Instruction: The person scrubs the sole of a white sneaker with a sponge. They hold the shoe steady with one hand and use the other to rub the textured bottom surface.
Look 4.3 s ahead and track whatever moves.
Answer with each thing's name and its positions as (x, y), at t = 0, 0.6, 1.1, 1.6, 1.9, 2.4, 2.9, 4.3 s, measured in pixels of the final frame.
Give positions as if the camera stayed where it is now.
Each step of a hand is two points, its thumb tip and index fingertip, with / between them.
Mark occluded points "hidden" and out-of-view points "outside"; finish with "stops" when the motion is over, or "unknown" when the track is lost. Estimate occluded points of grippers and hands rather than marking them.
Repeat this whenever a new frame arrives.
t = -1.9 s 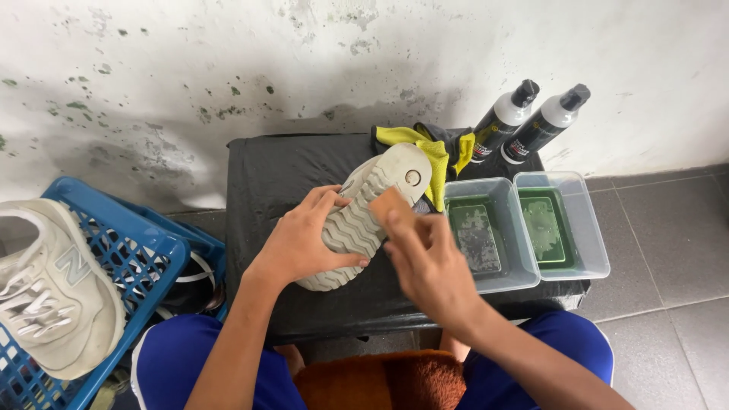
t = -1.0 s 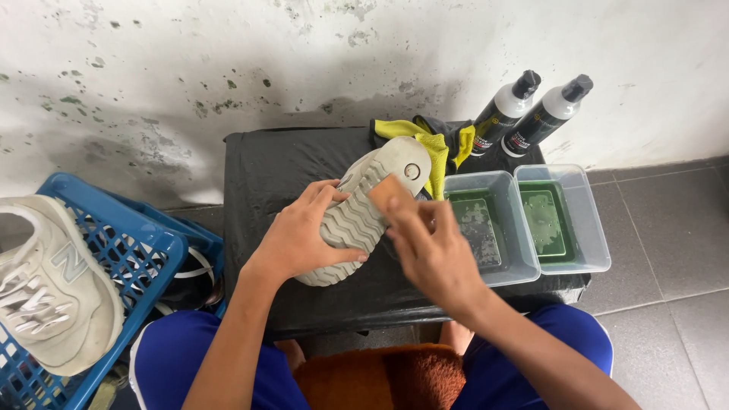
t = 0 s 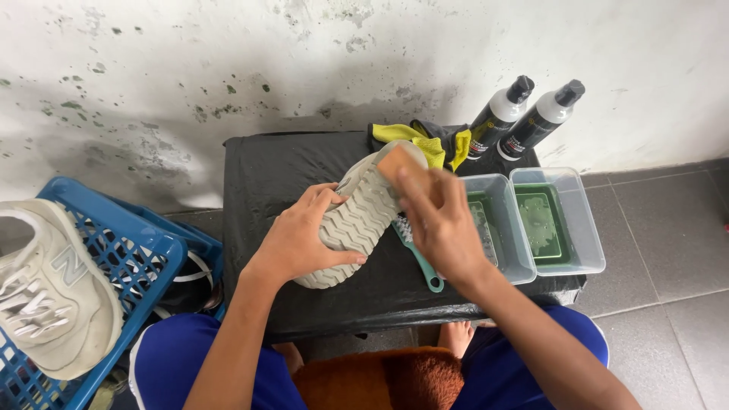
orange-brown scrubbing block: (404, 173) (395, 181) (403, 174) (374, 200) (406, 170) (388, 186) (403, 168) (434, 164)
right hand: (400, 204)/(398, 173) (396, 213)/(387, 182) (402, 206)/(396, 177) (384, 234)/(367, 204) (404, 199)/(398, 173) (389, 218)/(380, 189) (403, 196)/(394, 166) (427, 189)/(430, 158)

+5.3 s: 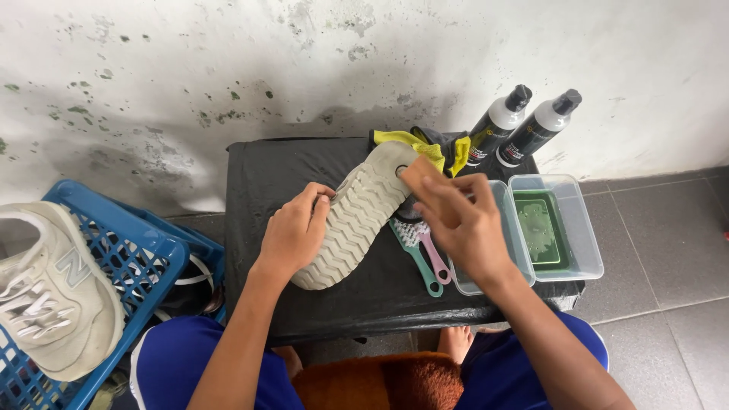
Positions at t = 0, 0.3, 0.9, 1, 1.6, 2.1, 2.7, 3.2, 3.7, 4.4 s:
white sneaker with wavy tread: (358, 214) (356, 213) (357, 210) (356, 210) (358, 210) (358, 205) (336, 206) (329, 202) (325, 210) (327, 210)
orange-brown scrubbing block: (427, 186) (431, 185) (404, 209) (392, 223) (418, 192) (415, 194) (430, 180) (415, 194) (389, 224) (389, 210)
left hand: (323, 197)/(330, 198) (321, 196)/(330, 199) (321, 194)/(330, 195) (321, 193)/(329, 194) (324, 193)/(331, 194) (373, 263)/(316, 203) (302, 256)/(305, 191) (297, 249)/(307, 181) (290, 250)/(313, 182) (292, 247)/(317, 183)
right hand: (414, 212)/(420, 184) (423, 206)/(430, 179) (397, 237)/(402, 214) (387, 252)/(388, 224) (407, 218)/(415, 190) (402, 217)/(411, 187) (418, 199)/(432, 161) (407, 216)/(410, 178) (386, 250)/(382, 215) (389, 228)/(384, 200)

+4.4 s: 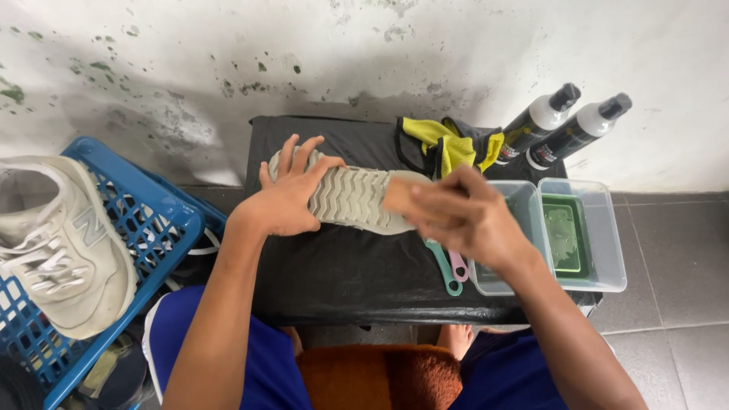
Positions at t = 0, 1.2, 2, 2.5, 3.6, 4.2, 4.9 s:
right hand: (415, 220)/(414, 191) (418, 224)/(414, 194) (410, 226)/(408, 193) (414, 235)/(410, 203) (422, 218)/(423, 189) (414, 233)/(409, 203) (416, 216)/(421, 182)

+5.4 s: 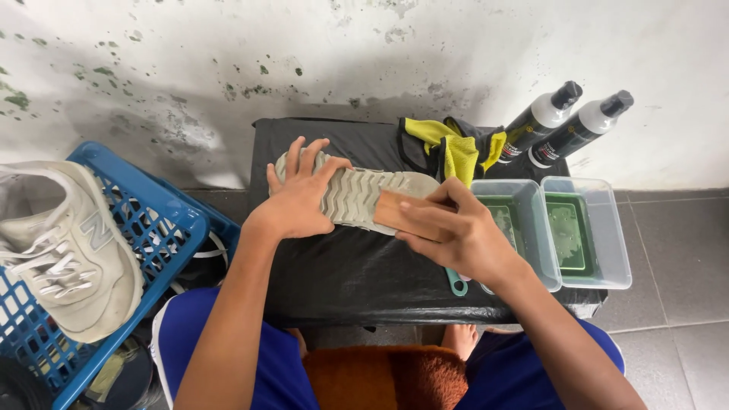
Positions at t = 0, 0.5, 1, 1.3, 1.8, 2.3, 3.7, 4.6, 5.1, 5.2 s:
orange-brown scrubbing block: (410, 215) (432, 187) (417, 219) (417, 219) (446, 185) (419, 210) (416, 199) (410, 214) (431, 180) (424, 188)
right hand: (407, 241)/(400, 207) (422, 211)/(429, 172) (412, 244)/(412, 210) (413, 246)/(410, 211) (437, 206)/(444, 174) (411, 235)/(410, 205) (410, 221)/(409, 193) (402, 238)/(402, 207) (422, 200)/(429, 167) (410, 211)/(417, 182)

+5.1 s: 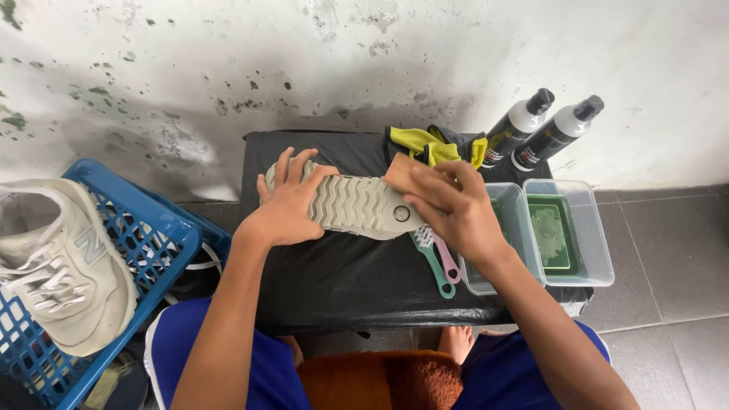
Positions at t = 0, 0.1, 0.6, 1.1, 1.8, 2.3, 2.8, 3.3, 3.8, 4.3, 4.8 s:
orange-brown scrubbing block: (417, 182) (410, 191) (399, 218) (422, 186) (418, 186) (415, 193) (409, 218) (432, 188) (420, 216) (424, 214) (436, 189)
left hand: (314, 234)/(335, 177) (314, 236)/(335, 179) (314, 235)/(337, 179) (315, 234)/(337, 178) (315, 234)/(336, 177) (316, 235)/(337, 177) (333, 246)/(338, 179) (333, 242)/(336, 178) stops
right hand: (409, 202)/(414, 171) (398, 213)/(403, 185) (394, 239)/(392, 209) (410, 208)/(416, 178) (408, 209)/(414, 177) (408, 215)/(411, 182) (402, 242)/(401, 210) (420, 209)/(427, 173) (415, 234)/(414, 202) (416, 235)/(415, 203) (427, 211)/(433, 177)

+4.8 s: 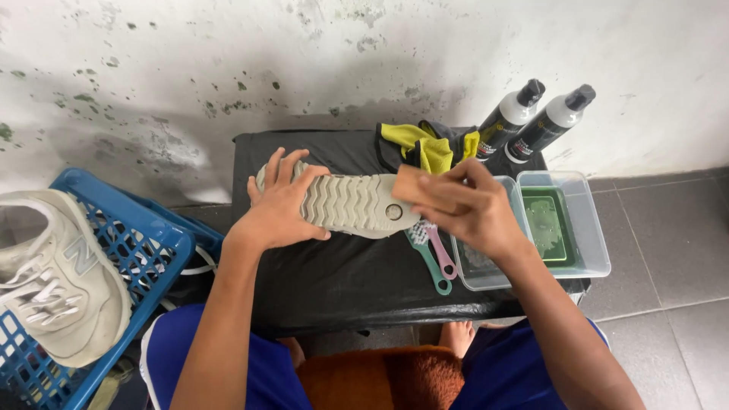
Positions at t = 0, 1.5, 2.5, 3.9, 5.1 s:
white sneaker with wavy tread: (339, 202) (336, 205) (330, 196) (333, 172) (334, 175)
orange-brown scrubbing block: (426, 190) (396, 224) (411, 201) (394, 221) (409, 205)
left hand: (325, 243)/(326, 179) (324, 247)/(329, 176) (280, 161)/(252, 166) (314, 153)/(265, 132) (313, 153)/(267, 137)
right hand: (418, 213)/(422, 178) (390, 250)/(385, 219) (402, 219)/(410, 189) (385, 243)/(392, 213) (398, 228)/(410, 198)

